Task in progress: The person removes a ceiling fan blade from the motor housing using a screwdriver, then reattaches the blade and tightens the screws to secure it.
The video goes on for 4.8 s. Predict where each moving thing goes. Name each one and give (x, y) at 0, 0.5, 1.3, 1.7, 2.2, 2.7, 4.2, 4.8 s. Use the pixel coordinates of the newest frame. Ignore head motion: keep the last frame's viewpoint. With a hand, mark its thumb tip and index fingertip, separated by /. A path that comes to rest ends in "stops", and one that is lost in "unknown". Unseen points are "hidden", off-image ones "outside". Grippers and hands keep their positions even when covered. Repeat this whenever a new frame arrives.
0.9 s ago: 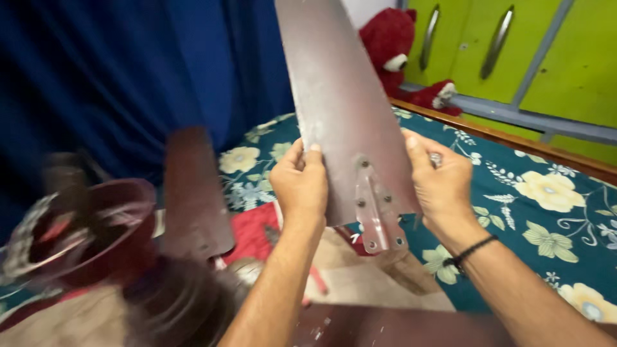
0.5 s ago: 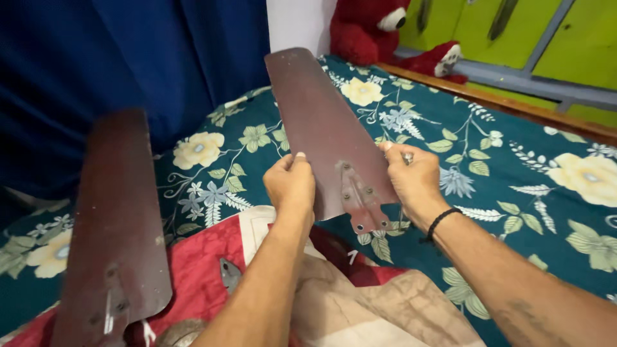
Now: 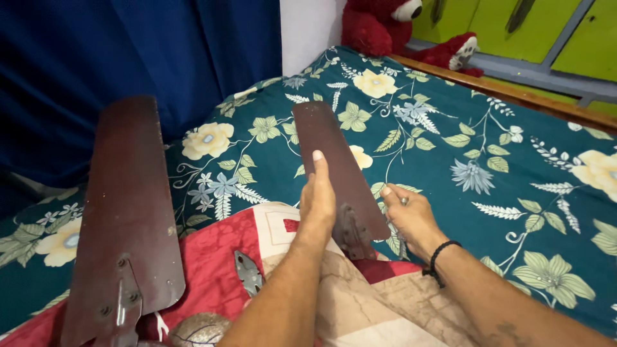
thin metal screwdriver: (403, 214) (400, 207) (338, 267) (267, 311) (213, 286) (142, 286) outside outside
left hand: (317, 152)/(317, 173) (327, 160)/(333, 181) (234, 198)/(256, 210) (85, 261)/(165, 250) outside/(44, 252) outside/(65, 261) outside outside
right hand: (384, 192)/(380, 191) (384, 190)/(382, 189) (320, 215)/(315, 228) (236, 246)/(238, 260) (167, 231)/(182, 217) (85, 205)/(77, 234) outside outside

